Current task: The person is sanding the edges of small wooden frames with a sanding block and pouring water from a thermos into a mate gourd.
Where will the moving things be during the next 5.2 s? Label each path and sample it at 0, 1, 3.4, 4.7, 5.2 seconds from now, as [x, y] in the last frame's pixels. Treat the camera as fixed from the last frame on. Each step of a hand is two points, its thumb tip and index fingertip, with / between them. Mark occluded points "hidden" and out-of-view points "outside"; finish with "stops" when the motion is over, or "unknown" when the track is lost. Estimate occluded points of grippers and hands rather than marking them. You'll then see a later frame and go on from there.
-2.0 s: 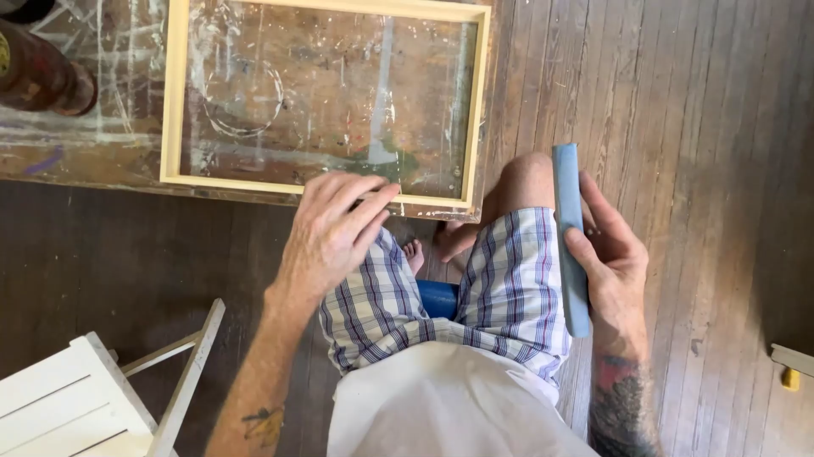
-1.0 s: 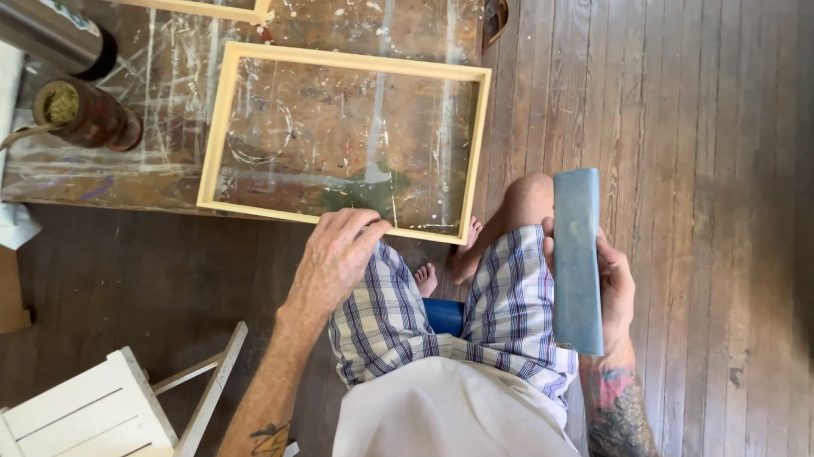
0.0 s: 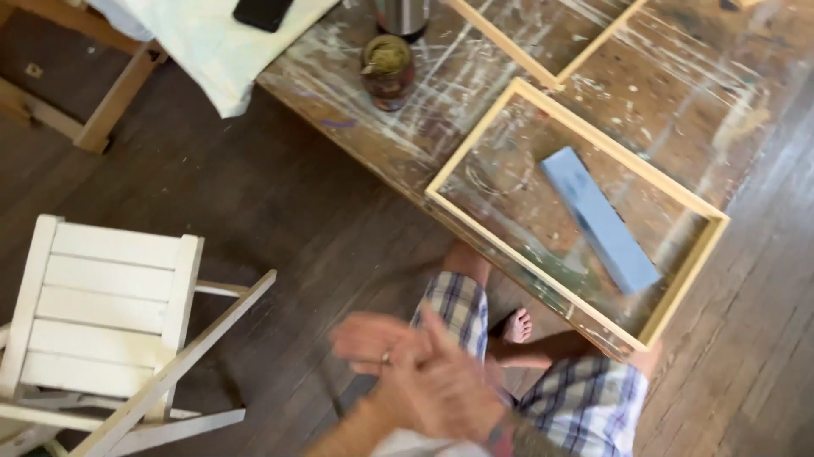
mate gourd with metal straw: [388, 71] [382, 90] [399, 251] [405, 288] [376, 252]
steel thermos: [402, 15] outside [635, 211] outside outside
left hand: [569, 378]/[543, 309] [407, 118]/[362, 63] [438, 285]/[373, 223] [380, 292]/[388, 251] [350, 253]/[354, 229]
right hand: [468, 305]/[416, 280] outside [686, 245]/[632, 157] outside unknown

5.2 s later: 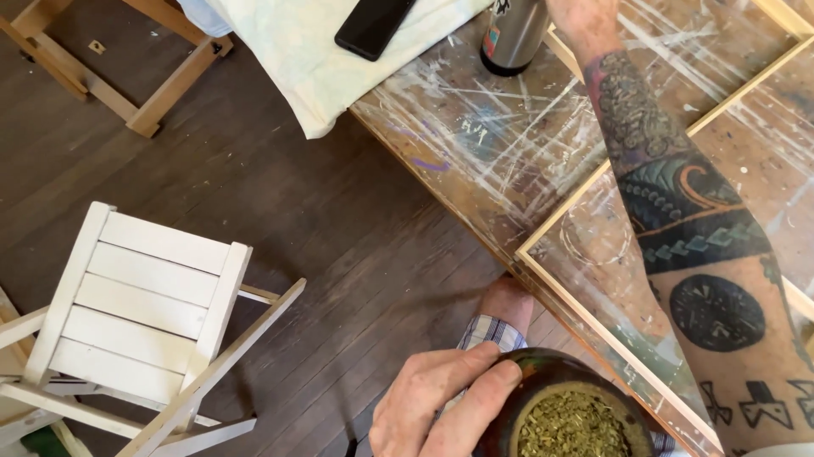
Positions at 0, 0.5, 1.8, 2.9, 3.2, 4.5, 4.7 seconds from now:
rectangular wooden frame: [674, 305] [674, 305] [674, 305] [674, 305] [609, 283] [681, 317] [689, 318]
mate gourd with metal straw: [566, 413] [566, 411] [411, 101] stops
steel thermos: [550, 46] [519, 28] [519, 28] [519, 28] [519, 28] [519, 28] hidden
left hand: [520, 397]/[515, 358] [522, 380]/[516, 344] [468, 139]/[419, 91] [670, 310]/[686, 290] [676, 250]/[706, 247] [597, 380]/[613, 380] [612, 404]/[639, 393]

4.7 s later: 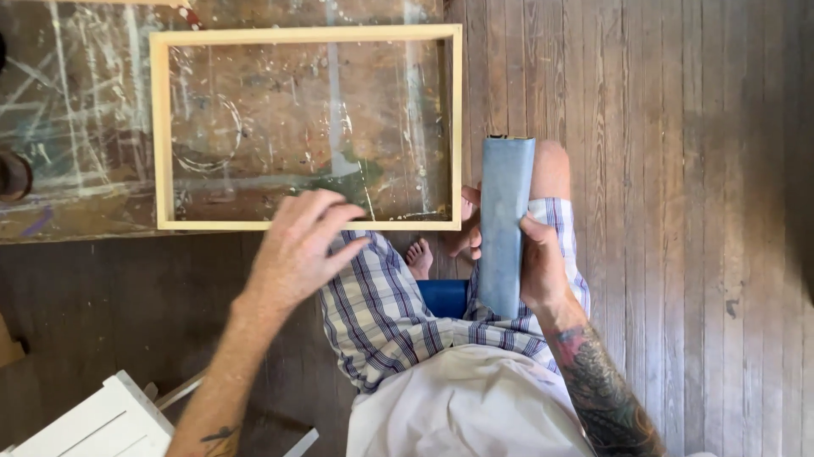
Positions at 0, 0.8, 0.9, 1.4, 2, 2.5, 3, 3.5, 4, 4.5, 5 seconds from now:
blue sanding block: [505, 227] [496, 225] [494, 226] [474, 216] [463, 172] [519, 162] [490, 180] [474, 171] [535, 201] [562, 225] [562, 227]
left hand: [360, 239]/[360, 215] [414, 233]/[438, 190] [440, 232]/[461, 182] [443, 231]/[457, 174] [440, 227]/[451, 170] [444, 224]/[452, 167] [436, 227]/[451, 173] [438, 225]/[453, 172] [511, 250]/[501, 222] [549, 246]/[528, 221] [544, 239]/[532, 235]
right hand: [524, 220]/[477, 194] [510, 226]/[472, 200] [510, 224]/[472, 194] [485, 202]/[485, 175] [464, 164]/[475, 123] [526, 151]/[505, 120] [479, 183]/[492, 141] [472, 155]/[469, 135] [561, 183]/[509, 172] [591, 192]/[559, 210] [597, 212]/[570, 201]

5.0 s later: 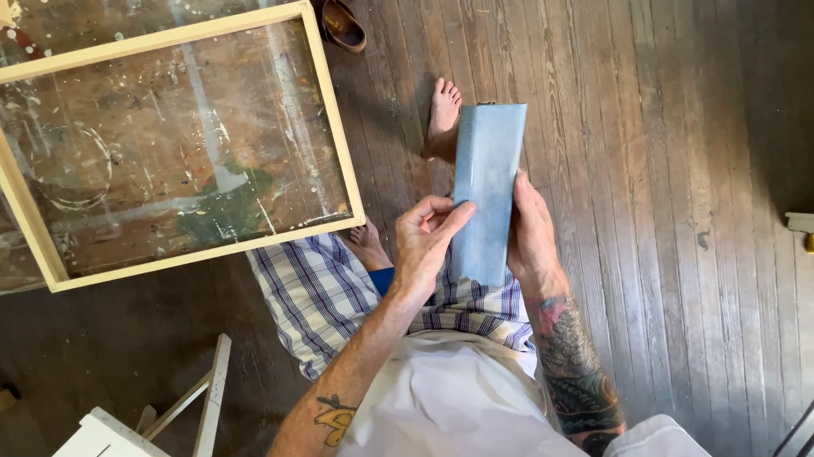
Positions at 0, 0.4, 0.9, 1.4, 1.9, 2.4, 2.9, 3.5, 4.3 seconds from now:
blue sanding block: [488, 194] [477, 196] [474, 201] [451, 203] [430, 211] [398, 193] [369, 181] [374, 211] [343, 103]
left hand: [473, 210]/[463, 207] [458, 209]/[449, 210] [455, 213]/[451, 198] [426, 226]/[430, 199] [409, 238]/[411, 207] [368, 264]/[363, 239] [356, 231]/[350, 169] [357, 228]/[346, 169] [355, 227]/[344, 175]
right hand: [517, 175]/[493, 166] [506, 162]/[471, 175] [492, 165]/[443, 163] [464, 181]/[428, 176] [441, 195]/[432, 173] [398, 169]/[401, 145] [367, 165]/[373, 129] [367, 215]/[384, 165] [334, 82]/[339, 43]

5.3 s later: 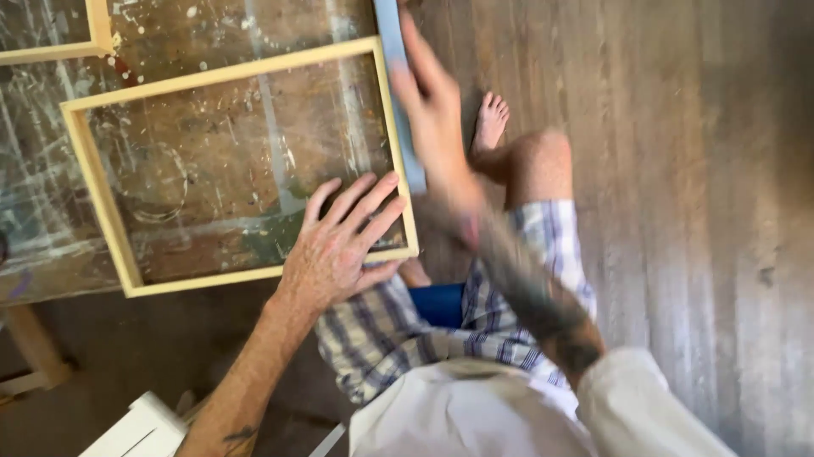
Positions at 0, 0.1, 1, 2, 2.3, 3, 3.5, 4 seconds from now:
rectangular wooden frame: [244, 170] [238, 169] [229, 176] [227, 178] [233, 175] [228, 172] [241, 168] [252, 167]
blue sanding block: [398, 89] [415, 191] [379, 48] [399, 99] [395, 69] [392, 68] [397, 88] [404, 117]
left hand: [403, 253]/[401, 196] [404, 257]/[397, 190] [417, 257]/[397, 179] [415, 257]/[392, 164] [419, 260]/[396, 165] [414, 262]/[393, 165] [407, 258]/[394, 170] [407, 261]/[393, 176]
right hand: [396, 78]/[409, 36] [407, 183]/[422, 132] [378, 44]/outside [388, 92]/[406, 40] [390, 68]/[407, 17] [388, 68]/[405, 11] [398, 82]/[409, 34] [407, 131]/[417, 79]

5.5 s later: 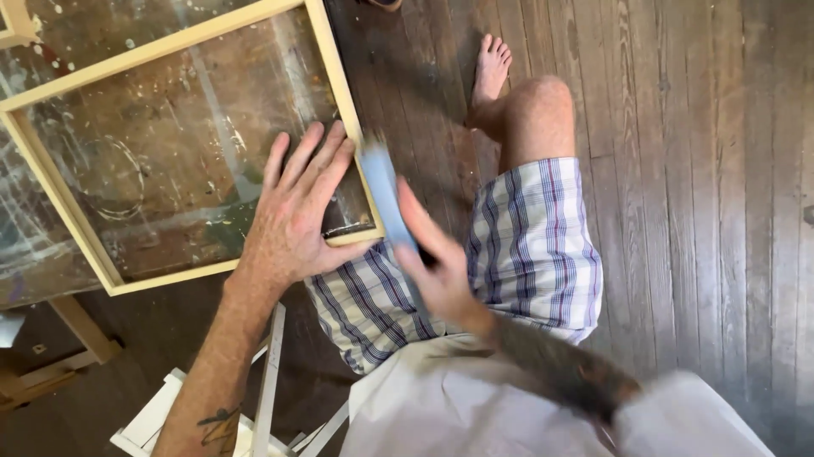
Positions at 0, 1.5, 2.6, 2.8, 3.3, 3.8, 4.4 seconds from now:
rectangular wooden frame: [193, 146] [200, 155] [210, 155] [209, 154] [211, 160] [211, 160] [265, 196]
blue sanding block: [397, 228] [387, 209] [349, 50] [384, 225] outside [557, 149] [571, 177]
left hand: [381, 235]/[346, 146] [375, 240]/[344, 147] [389, 243]/[351, 144] [387, 240]/[347, 143] [371, 220]/[387, 195] [285, 1]/[241, 9] [197, 105]/[193, 91]
right hand: [388, 228]/[395, 175] [384, 217]/[389, 166] [326, 10]/outside [373, 224]/[389, 160] outside [564, 149]/[585, 105] [579, 175]/[600, 129]

